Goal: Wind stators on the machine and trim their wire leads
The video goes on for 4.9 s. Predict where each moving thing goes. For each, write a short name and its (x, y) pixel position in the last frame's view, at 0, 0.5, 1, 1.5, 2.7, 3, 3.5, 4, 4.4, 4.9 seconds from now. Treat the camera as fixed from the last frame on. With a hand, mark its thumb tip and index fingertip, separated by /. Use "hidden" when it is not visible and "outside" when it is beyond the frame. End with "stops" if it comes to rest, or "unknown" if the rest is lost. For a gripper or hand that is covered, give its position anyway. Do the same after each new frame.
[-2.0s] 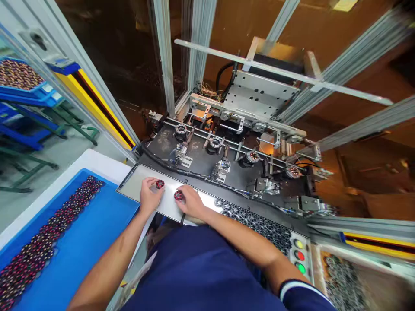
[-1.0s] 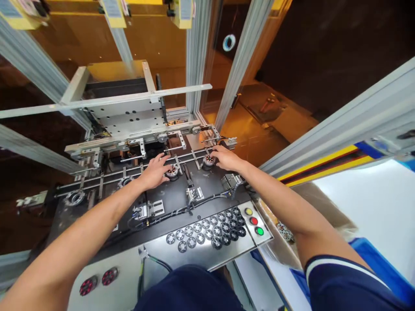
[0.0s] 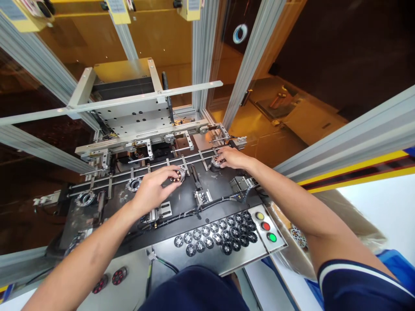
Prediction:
copper-wound stator: (176, 175) (145, 232) (115, 283) outside (97, 305) stops
copper-wound stator: (218, 161) (219, 158) (204, 179) outside (114, 294) stops
black unwound stator core: hidden hidden hidden hidden hidden (195, 254) (179, 273) outside outside outside
left hand: (180, 183)/(178, 180) (148, 237)/(122, 231) (131, 285)/(69, 295) outside (110, 301)/(84, 292) outside/(69, 306) outside/(119, 308) outside outside outside
right hand: (220, 166)/(218, 161) (215, 162)/(216, 159) (205, 183)/(203, 182) outside (146, 297)/(141, 288) (193, 264)/(190, 257) (177, 280)/(175, 276) outside outside outside

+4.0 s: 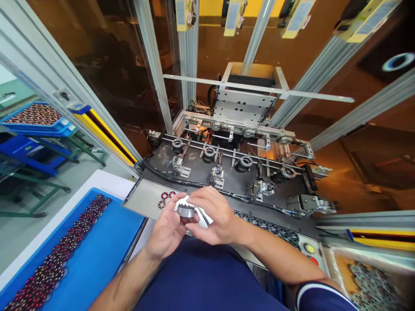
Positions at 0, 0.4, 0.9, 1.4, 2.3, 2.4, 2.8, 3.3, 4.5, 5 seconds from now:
black unwound stator core: (186, 211) (186, 221) (188, 223) (194, 226) (190, 211) (189, 210) (190, 229) hidden (179, 146) (175, 143)
left hand: (177, 212)/(186, 197) (181, 232)/(183, 212) (189, 233)/(189, 217) (196, 239)/(194, 218) (188, 216)/(191, 200) (188, 216)/(191, 200) (193, 242)/(194, 219) (156, 197)/(148, 186) (158, 196)/(151, 190) (156, 198)/(148, 191)
right hand: (187, 222)/(184, 205) (192, 229)/(184, 216) (196, 228)/(189, 213) (201, 232)/(196, 219) (197, 215)/(195, 209) (195, 220)/(192, 209) (198, 235)/(193, 240) (180, 158)/(181, 164) (177, 144)/(179, 147) (185, 151)/(176, 146)

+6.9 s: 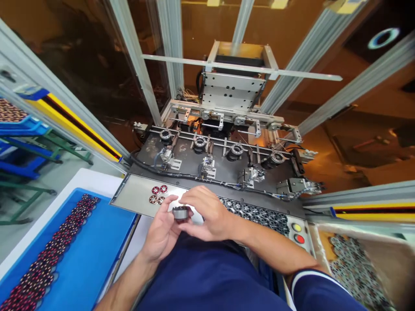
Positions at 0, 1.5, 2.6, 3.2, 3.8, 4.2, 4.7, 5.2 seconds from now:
black unwound stator core: (181, 213) (200, 141) hidden (199, 138) stops
black unwound stator core: hidden hidden hidden hidden (221, 214) (222, 215) (210, 216) hidden
left hand: (172, 211)/(177, 197) (157, 181)/(152, 177) (168, 184)/(165, 184) (181, 201)/(180, 194) (223, 222)/(224, 215) (221, 218)/(218, 212) (210, 222)/(210, 209) (193, 208)/(188, 188)
right hand: (178, 225)/(177, 206) (200, 137)/(199, 141) unknown

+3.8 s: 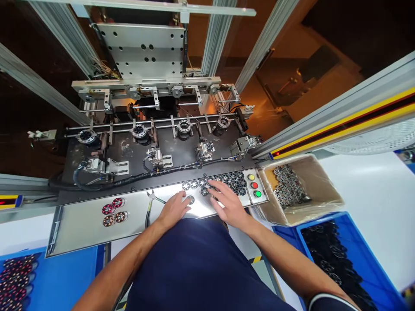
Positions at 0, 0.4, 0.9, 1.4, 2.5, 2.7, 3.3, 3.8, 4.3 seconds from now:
black unwound stator core: (189, 200) (182, 210) (161, 227) hidden (183, 127) stops
black unwound stator core: hidden hidden hidden hidden hidden hidden hidden (219, 201) (164, 220)
left hand: (192, 207)/(192, 199) (181, 214)/(179, 207) (165, 232)/(163, 216) (141, 225)/(134, 201) (139, 212)/(136, 204) (134, 220)/(130, 211) (155, 222)/(152, 211) (172, 217)/(168, 205) (155, 228)/(167, 199)
right hand: (212, 198)/(205, 191) (185, 214)/(178, 206) (170, 226)/(162, 229) (177, 161)/(175, 165) (185, 128)/(184, 130) (194, 127)/(182, 127) (200, 130)/(190, 122) (216, 206)/(216, 203) (164, 228)/(163, 219)

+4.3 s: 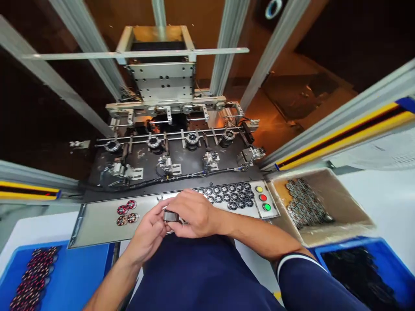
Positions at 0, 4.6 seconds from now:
black unwound stator core: (171, 216) (230, 134)
left hand: (164, 220)/(174, 199) (112, 215)/(101, 200)
right hand: (171, 223)/(171, 215) (211, 142)/(192, 141)

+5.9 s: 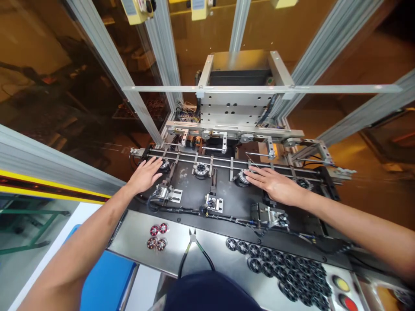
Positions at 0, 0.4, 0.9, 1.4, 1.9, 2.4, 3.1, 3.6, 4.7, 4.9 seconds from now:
left hand: (160, 174)/(162, 163) (162, 177)/(165, 167) (161, 175)/(164, 165) (172, 167)/(172, 155) (198, 184)/(202, 174) (235, 186)/(241, 174) (263, 202)/(272, 177) (184, 263)/(186, 242) (144, 230)/(139, 224) (145, 230)/(141, 224)
right hand: (265, 185)/(243, 178) (255, 183)/(238, 178) (217, 179)/(200, 172) (228, 171)/(211, 152) outside outside outside outside (333, 305)/(343, 294) (332, 304)/(341, 292)

